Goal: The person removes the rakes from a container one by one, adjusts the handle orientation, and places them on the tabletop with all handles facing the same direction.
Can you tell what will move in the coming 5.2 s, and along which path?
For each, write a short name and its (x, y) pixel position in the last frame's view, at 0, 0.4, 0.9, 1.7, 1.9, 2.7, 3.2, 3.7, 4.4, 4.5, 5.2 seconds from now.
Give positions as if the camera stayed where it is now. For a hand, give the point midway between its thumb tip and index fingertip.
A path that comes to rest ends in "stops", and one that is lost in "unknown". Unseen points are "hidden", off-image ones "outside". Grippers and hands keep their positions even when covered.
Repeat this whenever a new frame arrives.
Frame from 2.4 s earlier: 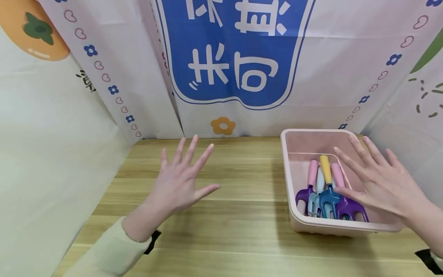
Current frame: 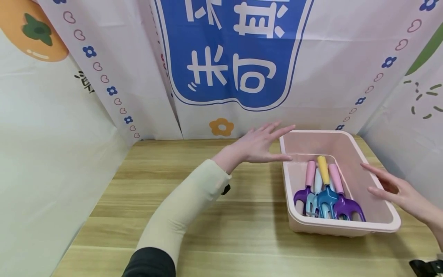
blue rake with yellow handle: (327, 187) (327, 187) (327, 187) (327, 187) (327, 188) (321, 190) (317, 191) (318, 190) (317, 183) (317, 182) (309, 178)
purple rake with pink handle: (341, 195) (341, 195) (341, 195) (341, 195) (341, 195) (341, 195) (341, 195) (341, 195) (341, 195) (341, 195) (326, 190)
left hand: (287, 142) (301, 142) (318, 152) (323, 182) (323, 185) (313, 187) (304, 185) (304, 184) (304, 175) (303, 174) (295, 170)

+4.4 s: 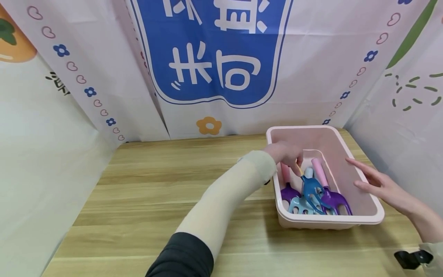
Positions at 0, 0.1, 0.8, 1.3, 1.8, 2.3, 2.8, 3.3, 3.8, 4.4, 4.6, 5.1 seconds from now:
blue rake with yellow handle: (305, 179) (304, 178) (296, 176) (297, 174) (295, 171) (295, 171) (292, 171) (289, 167) (272, 161) (247, 154) (234, 159) (217, 172)
purple rake with pink handle: (326, 189) (326, 189) (314, 186) (312, 184) (307, 181) (307, 184) (305, 184) (294, 185) stops
left hand: (291, 172) (290, 171) (282, 167) (280, 164) (277, 161) (274, 161) (274, 163) (269, 161) (252, 157) (228, 156) (217, 163) (202, 179)

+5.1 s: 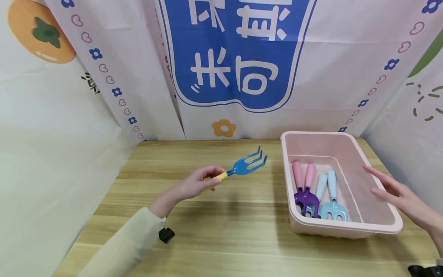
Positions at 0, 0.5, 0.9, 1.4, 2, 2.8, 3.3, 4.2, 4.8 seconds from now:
blue rake with yellow handle: (232, 172) (213, 175) (194, 171) (178, 172) (171, 175) (171, 168) stops
left hand: (218, 177) (203, 181) (187, 177) (172, 177) (165, 178) (165, 171) stops

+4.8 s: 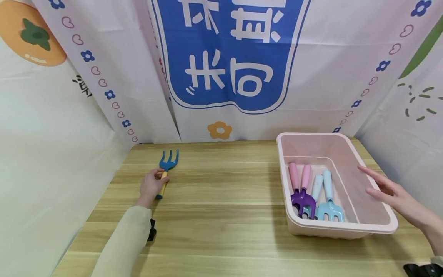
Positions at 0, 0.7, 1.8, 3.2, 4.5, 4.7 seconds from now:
left hand: (161, 173) (161, 171) (217, 168) (295, 149) (309, 193) (306, 194)

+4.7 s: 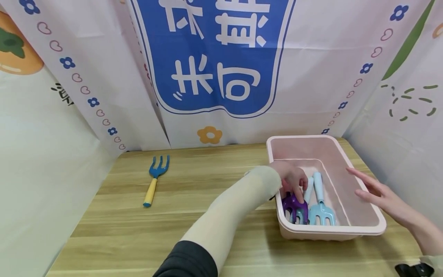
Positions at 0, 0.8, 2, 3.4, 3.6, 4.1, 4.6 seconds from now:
purple rake with pink handle: (293, 195) (288, 193) (287, 189) (272, 156) (264, 159) (242, 169) (216, 175)
left hand: (297, 197) (291, 193) (280, 180) (258, 159) (250, 163) (234, 175) (210, 180)

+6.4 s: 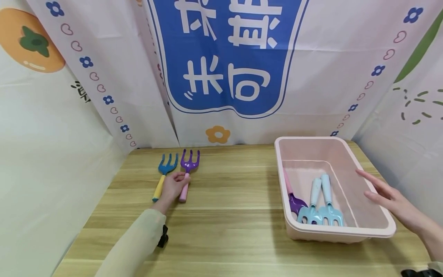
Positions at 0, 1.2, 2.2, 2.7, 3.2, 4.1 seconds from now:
left hand: (182, 176) (182, 174) (222, 171) (247, 163) (272, 151) (308, 174)

